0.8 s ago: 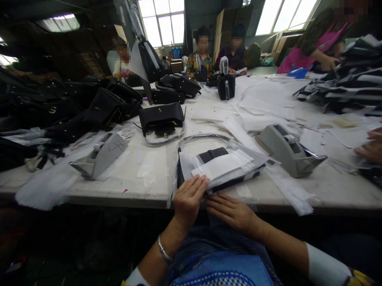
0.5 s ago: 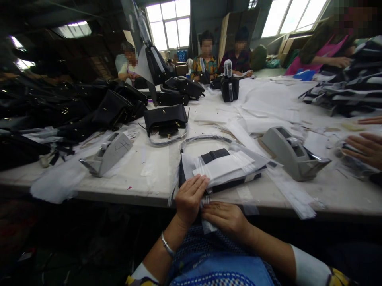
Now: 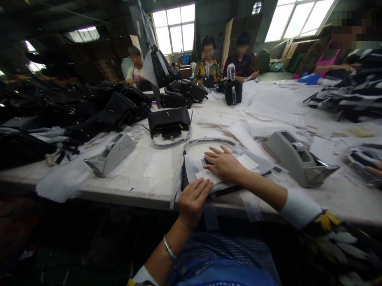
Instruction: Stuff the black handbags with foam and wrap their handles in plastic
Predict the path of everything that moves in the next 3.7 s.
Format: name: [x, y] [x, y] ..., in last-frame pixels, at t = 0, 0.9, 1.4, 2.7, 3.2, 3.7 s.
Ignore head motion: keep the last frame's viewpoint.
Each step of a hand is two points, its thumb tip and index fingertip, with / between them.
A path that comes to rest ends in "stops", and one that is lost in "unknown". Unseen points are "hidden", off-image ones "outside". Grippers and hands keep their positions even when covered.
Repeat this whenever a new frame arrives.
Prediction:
strip of clear tape: [211, 217] [211, 217] [209, 228] [210, 196] [204, 182] [205, 180]
left hand: [206, 192]/[214, 185] [206, 193]/[213, 184] [205, 192]/[213, 185] [204, 192]/[210, 184] [199, 190]/[203, 183] [199, 190]/[205, 179]
right hand: [205, 168]/[203, 162] [222, 219]/[208, 214] [214, 218]/[206, 218] [219, 190]/[206, 190] [203, 174]/[204, 176] [203, 170]/[206, 171]

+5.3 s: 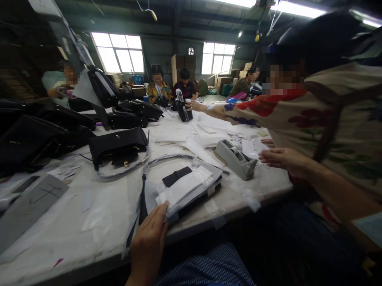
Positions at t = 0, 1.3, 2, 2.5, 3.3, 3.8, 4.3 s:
black handbag with white foam wrap: [181, 188] [179, 189] [173, 195] [174, 193] [174, 192] [179, 192] [180, 191]
strip of clear tape: [169, 209] [166, 209] [164, 206] stops
left hand: [163, 220]/[166, 204] [163, 219]/[166, 204] [161, 218]/[165, 205] [161, 217]/[167, 211] [161, 218]/[168, 214] [160, 220]/[168, 213] [153, 226]/[160, 214]

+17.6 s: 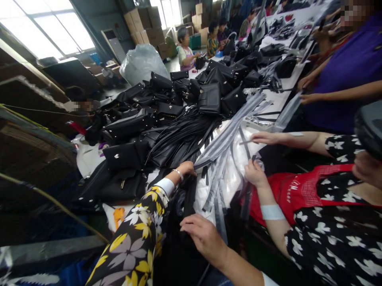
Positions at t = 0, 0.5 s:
bunch of plastic-wrapped black straps: [222, 141] [216, 135]
left hand: [196, 169]/[194, 166] [190, 141]/[187, 138]
right hand: [189, 228]/[179, 232] [192, 241]/[182, 247]

